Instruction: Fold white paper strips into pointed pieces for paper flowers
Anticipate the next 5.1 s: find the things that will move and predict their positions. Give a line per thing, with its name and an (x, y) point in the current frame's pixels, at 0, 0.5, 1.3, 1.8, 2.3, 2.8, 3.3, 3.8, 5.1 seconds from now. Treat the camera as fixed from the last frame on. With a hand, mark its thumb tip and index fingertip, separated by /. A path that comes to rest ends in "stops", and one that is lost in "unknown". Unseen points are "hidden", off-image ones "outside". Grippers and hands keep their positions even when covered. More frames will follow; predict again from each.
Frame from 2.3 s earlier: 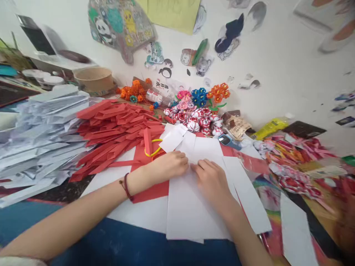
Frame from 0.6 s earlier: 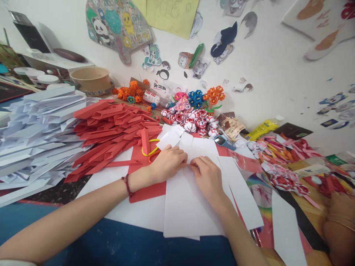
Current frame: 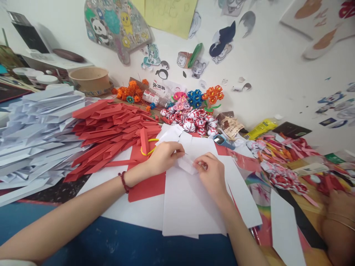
small white paper strip: (187, 164) (193, 155) (185, 161) (185, 164) (187, 163) (187, 163) stops
left hand: (182, 153)/(183, 156) (189, 159)/(184, 162) (179, 159)/(179, 159) (181, 158)/(182, 159) (186, 163)/(184, 162) (184, 162)/(183, 163) (181, 163)/(178, 164) (180, 159)/(178, 162) (179, 164)/(176, 167)
right hand: (196, 163)/(195, 165) (192, 159)/(191, 163) (194, 165)/(190, 165) (195, 164)/(188, 161) (195, 165)/(188, 166) (192, 166)/(189, 167) (194, 165)/(191, 166) (195, 163)/(189, 162) (191, 165)/(184, 164)

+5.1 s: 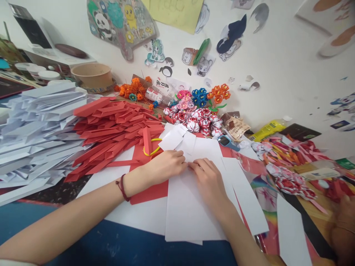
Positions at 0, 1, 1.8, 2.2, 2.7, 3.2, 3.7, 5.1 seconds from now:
small white paper strip: (188, 165) (188, 166) (187, 168) (186, 168) (188, 163) (190, 164) (190, 164) (173, 152)
left hand: (182, 166)/(179, 168) (183, 168)/(179, 171) (182, 168)/(176, 171) (177, 164)/(173, 169) (186, 165)/(182, 161) (183, 162)/(181, 165) (181, 166)/(176, 169) (155, 148)/(154, 153)
right hand: (195, 167)/(188, 166) (195, 168)/(190, 170) (196, 170)/(190, 166) (195, 170)/(190, 166) (194, 168)/(189, 168) (202, 165)/(196, 169) (203, 170)/(194, 172) (201, 165)/(198, 168)

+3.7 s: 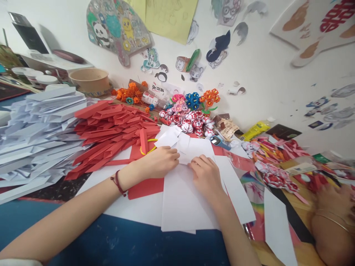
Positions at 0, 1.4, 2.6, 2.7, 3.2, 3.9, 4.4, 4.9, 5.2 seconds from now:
small white paper strip: (184, 162) (168, 149) hidden hidden hidden hidden hidden hidden hidden
small white paper strip: hidden hidden hidden hidden (170, 136) (181, 138) (187, 139) (185, 144) (182, 147)
left hand: (176, 163)/(172, 166) (151, 145)/(151, 150) (180, 150)/(177, 147) (175, 148)/(175, 148) (167, 145)/(168, 147) (176, 141)/(177, 140) (184, 144)/(187, 142) (187, 142)/(184, 141) (186, 139)/(184, 141)
right hand: (196, 167)/(189, 169) (194, 161)/(191, 164) (189, 163)/(188, 165) (188, 164)/(187, 164) (188, 163)/(187, 164) (184, 140)/(182, 151) (192, 140)/(186, 147) (192, 141)/(189, 143) (189, 143)/(186, 148)

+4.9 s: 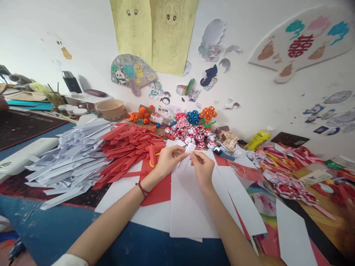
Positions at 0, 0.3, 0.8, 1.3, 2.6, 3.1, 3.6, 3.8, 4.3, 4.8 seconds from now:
small white paper strip: (186, 155) (184, 158) (183, 159) (182, 162) (182, 167) (185, 164) (191, 160) (199, 157) (192, 160) (191, 155)
left hand: (188, 154)/(186, 153) (187, 151)/(186, 153) (187, 152)/(185, 155) (186, 150)/(186, 152) (186, 152)/(183, 159) (188, 156)/(182, 164) (189, 159)/(184, 169) (189, 160)/(183, 171) (189, 158)/(182, 169) (191, 156)/(187, 163)
right hand: (192, 153)/(190, 155) (190, 154)/(188, 159) (189, 155)/(187, 160) (188, 156)/(186, 160) (187, 156)/(190, 168) (193, 153)/(194, 165) (199, 151)/(201, 163) (206, 149)/(207, 160) (199, 151)/(200, 162) (195, 152)/(190, 148)

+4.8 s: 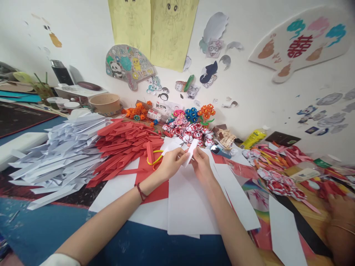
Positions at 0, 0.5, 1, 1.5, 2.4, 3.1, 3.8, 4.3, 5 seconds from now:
small white paper strip: (190, 153) (191, 151) (188, 151) (184, 162) (183, 167) (185, 175) (189, 182) (189, 182) (185, 182)
left hand: (190, 154)/(186, 161) (193, 159)/(189, 159) (185, 154)/(181, 163) (179, 152)/(178, 156) (176, 161)/(177, 161) (178, 162)/(181, 163) (184, 170)/(182, 166) (180, 166)/(180, 171) (182, 167)/(178, 174)
right hand: (195, 149)/(189, 146) (193, 150)/(190, 146) (189, 151)/(186, 148) (186, 155)/(193, 164) (186, 161)/(184, 159) (187, 164)/(188, 167) (191, 169)/(197, 176) (192, 170)/(191, 172) (192, 169)/(187, 172)

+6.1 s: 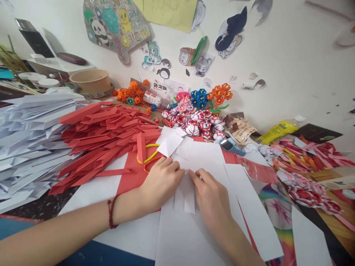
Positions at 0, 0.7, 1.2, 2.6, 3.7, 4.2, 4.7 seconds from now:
left hand: (181, 173)/(181, 175) (179, 176)/(181, 175) (173, 181)/(182, 174) (170, 181)/(182, 170) (168, 186)/(183, 169) (169, 186)/(182, 171) (174, 180)/(172, 186)
right hand: (202, 182)/(190, 172) (202, 180)/(191, 172) (199, 183)/(191, 176) (202, 189)/(187, 171) (202, 190)/(186, 172) (200, 189)/(189, 176) (203, 191)/(193, 189)

